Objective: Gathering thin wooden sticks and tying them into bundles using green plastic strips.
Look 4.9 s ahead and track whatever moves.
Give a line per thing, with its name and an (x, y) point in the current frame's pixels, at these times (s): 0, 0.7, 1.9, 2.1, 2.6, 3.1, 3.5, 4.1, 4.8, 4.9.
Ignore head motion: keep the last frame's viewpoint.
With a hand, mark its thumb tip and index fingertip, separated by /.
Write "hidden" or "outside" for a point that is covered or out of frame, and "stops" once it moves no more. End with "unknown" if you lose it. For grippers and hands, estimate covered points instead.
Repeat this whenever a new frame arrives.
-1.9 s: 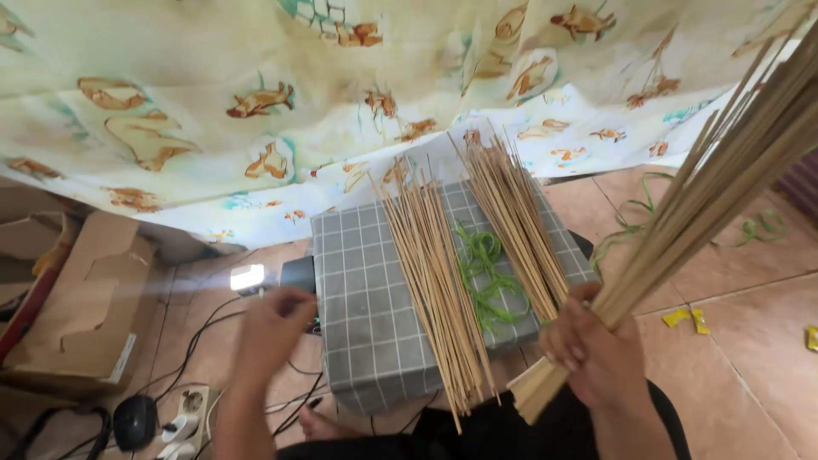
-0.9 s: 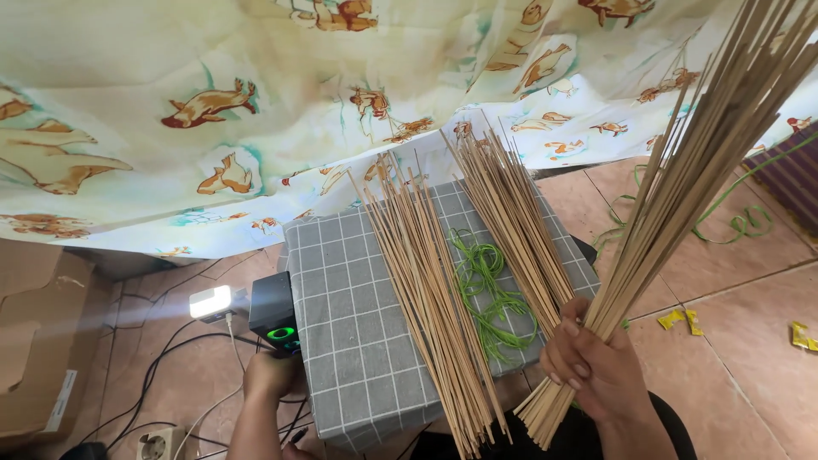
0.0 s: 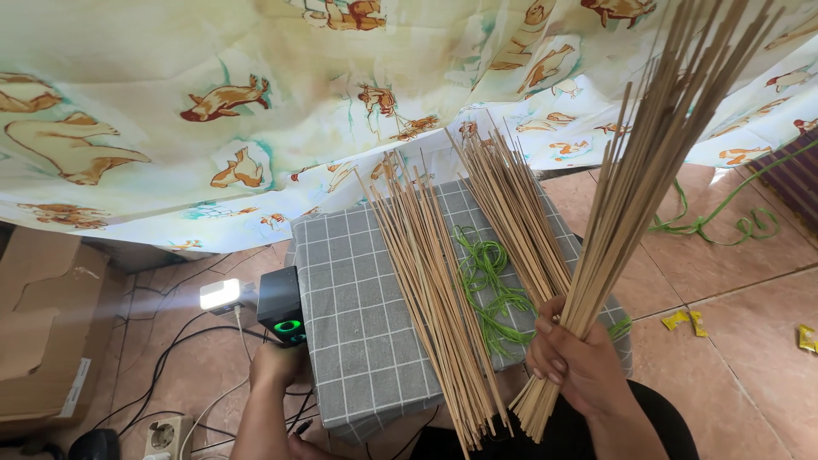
bundle of thin wooden sticks: (622, 217) (611, 221) (559, 239) (451, 222) (371, 239) (380, 216) (382, 224) (413, 229) (416, 216) (371, 208)
green plastic strip: (496, 307) (496, 307) (496, 307) (496, 307) (496, 307) (496, 307) (485, 302) (471, 287) (480, 363) (483, 359)
left hand: (304, 346)/(294, 361) (307, 345)/(299, 368) (520, 450)/(483, 348) (460, 385)/(464, 373) (403, 362)/(404, 347) (411, 346)/(405, 345) (409, 345)/(408, 361) (445, 349)/(434, 333) (422, 341)/(415, 386) (400, 336)/(402, 370)
right hand: (541, 327)/(542, 318) (533, 327)/(535, 322) (469, 408)/(467, 390) (544, 372)/(532, 320) (529, 419)/(506, 371) (521, 390)/(522, 379) (489, 270)/(483, 251) (482, 275)/(479, 272) (484, 378)/(509, 376) (514, 383)/(546, 393)

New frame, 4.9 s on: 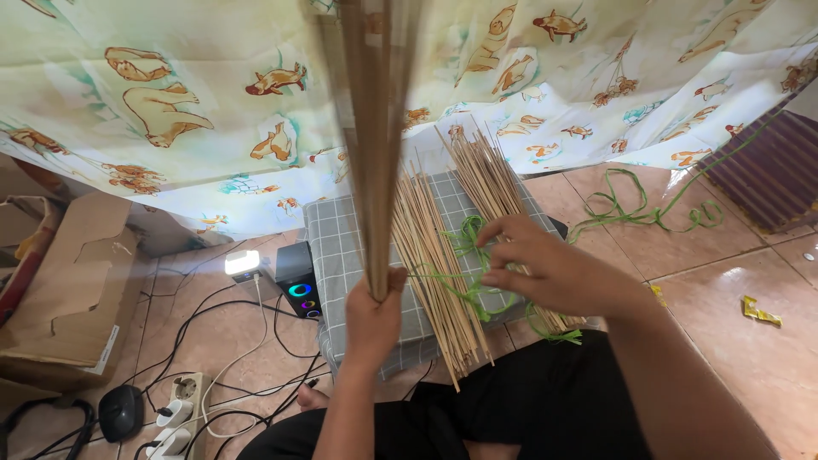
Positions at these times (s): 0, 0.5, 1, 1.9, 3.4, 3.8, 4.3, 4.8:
bundle of thin wooden sticks: (376, 160) (264, 180) (140, 244) (291, 168) (304, 231) (316, 261) (273, 377) outside
green plastic strip: (467, 291) (524, 317) (553, 355) (501, 302) (563, 357) (559, 363) (488, 347) (518, 354)
left hand: (398, 263)/(400, 291) (378, 274)/(375, 273) (312, 285)/(311, 274) (420, 279)/(429, 267) (455, 320)/(462, 357) (463, 339)/(462, 325) (463, 403)/(451, 394) (506, 454)/outside
right hand: (485, 277)/(511, 287) (568, 327)/(567, 320) (704, 403)/(689, 362) (501, 337)/(496, 281) (477, 430)/(478, 423) (484, 413)/(493, 420) (500, 415)/(502, 393) (547, 351)/(535, 338)

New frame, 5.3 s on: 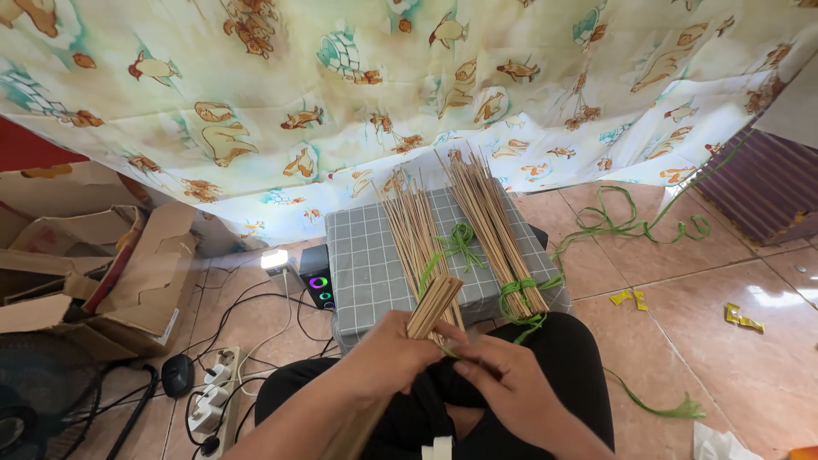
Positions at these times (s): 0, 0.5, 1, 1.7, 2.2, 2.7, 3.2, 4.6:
bundle of thin wooden sticks: (358, 428) (266, 350) (292, 359) (244, 369) (235, 387) (244, 386) (241, 373) (407, 425)
green plastic strip: (441, 340) (464, 345) (489, 379) (440, 346) (445, 374) (437, 361) (444, 363) (432, 332)
left hand: (434, 351)/(459, 347) (431, 353)/(421, 356) (458, 397)/(438, 386) (408, 332)/(400, 341) (414, 360)/(403, 363) (408, 352)/(396, 350) (413, 363)/(403, 361) (446, 341)/(439, 340)
right hand: (463, 372)/(451, 358) (478, 326)/(466, 324) (481, 332)/(478, 331) (465, 422)/(459, 418) (496, 423)/(496, 423) (478, 418)/(489, 419) (485, 407)/(486, 408) (464, 349)/(463, 348)

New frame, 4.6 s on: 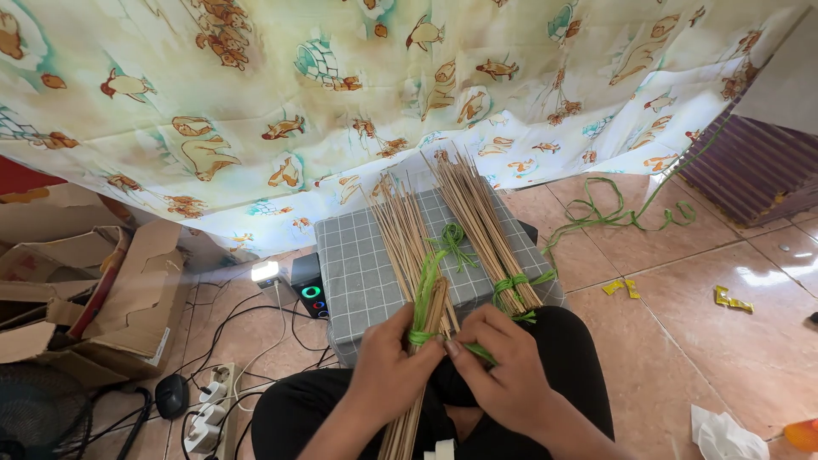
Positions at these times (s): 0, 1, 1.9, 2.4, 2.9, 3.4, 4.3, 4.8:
bundle of thin wooden sticks: (401, 432) (425, 421) (433, 433) (425, 409) (426, 399) (421, 408) (412, 404) (413, 397)
green plastic strip: (422, 336) (437, 318) (439, 313) (453, 325) (473, 308) (459, 297) (438, 300) (439, 303)
left hand: (436, 344)/(429, 344) (426, 300)/(440, 301) (460, 342)/(460, 341) (437, 304)/(426, 316) (442, 299)/(450, 316) (459, 311)/(457, 296) (431, 301)/(440, 305) (431, 301)/(436, 302)
right hand: (454, 351)/(454, 350) (458, 315)/(449, 321) (449, 337)/(440, 318) (449, 334)/(438, 324) (454, 319)/(444, 314) (466, 285)/(462, 284) (451, 318)/(449, 287) (457, 315)/(458, 319)

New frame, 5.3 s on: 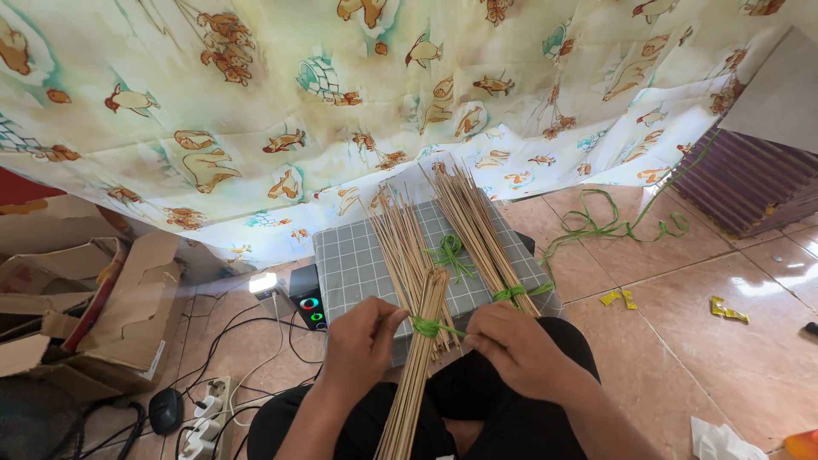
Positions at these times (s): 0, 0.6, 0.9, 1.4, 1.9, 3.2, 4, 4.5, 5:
bundle of thin wooden sticks: (404, 415) (433, 395) (535, 207) (478, 234) stops
bundle of thin wooden sticks: (406, 258) (406, 258) (406, 258) (406, 258) (406, 258) (377, 245) (331, 200) (329, 158) (329, 158)
green plastic strip: (427, 327) hidden hidden hidden (508, 286) stops
left hand: (402, 313)/(395, 322) (384, 324)/(380, 290) (314, 346)/(312, 339) (353, 355)/(351, 334) (358, 355)/(352, 338) (397, 343)/(407, 321) (392, 293)/(398, 295) (391, 264)/(390, 272) (395, 264)/(395, 279)
right hand: (472, 343)/(477, 345) (491, 330)/(479, 311) (574, 309)/(587, 292) (502, 266)/(508, 246) (448, 314)/(458, 289) (415, 325)/(424, 291) (405, 368)/(411, 335) (432, 327)/(427, 318) (425, 329)/(423, 312)

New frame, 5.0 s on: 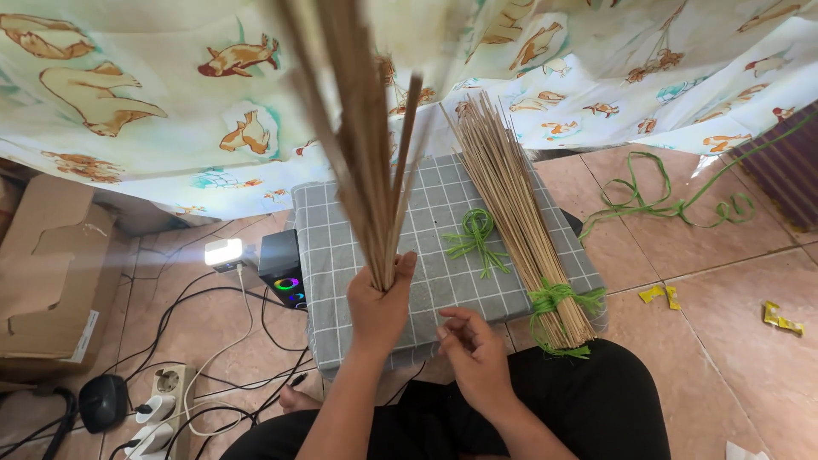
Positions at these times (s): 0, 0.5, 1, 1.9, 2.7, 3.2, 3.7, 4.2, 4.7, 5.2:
bundle of thin wooden sticks: (371, 192) (306, 198) (266, 174) (374, 166) (363, 190) (290, 192) (258, 164) (318, 158) (297, 166) (250, 188)
green plastic strip: (476, 235) (476, 235) (473, 234) (452, 253) (442, 298) (433, 283) (510, 280) (465, 362) (434, 308) (438, 306)
left hand: (411, 259)/(409, 276) (417, 275)/(425, 290) (380, 257)/(392, 273) (396, 264)/(398, 271) (398, 289)/(402, 291) (362, 306)/(351, 300) (321, 271)/(327, 280) (345, 272)/(349, 273) (375, 273)/(374, 265) (372, 262)/(382, 281)
right hand: (441, 338)/(439, 315) (416, 352)/(426, 293) (489, 206)/(500, 198) (486, 251)/(484, 236) (502, 275)/(486, 256) (590, 255)/(587, 239) unknown

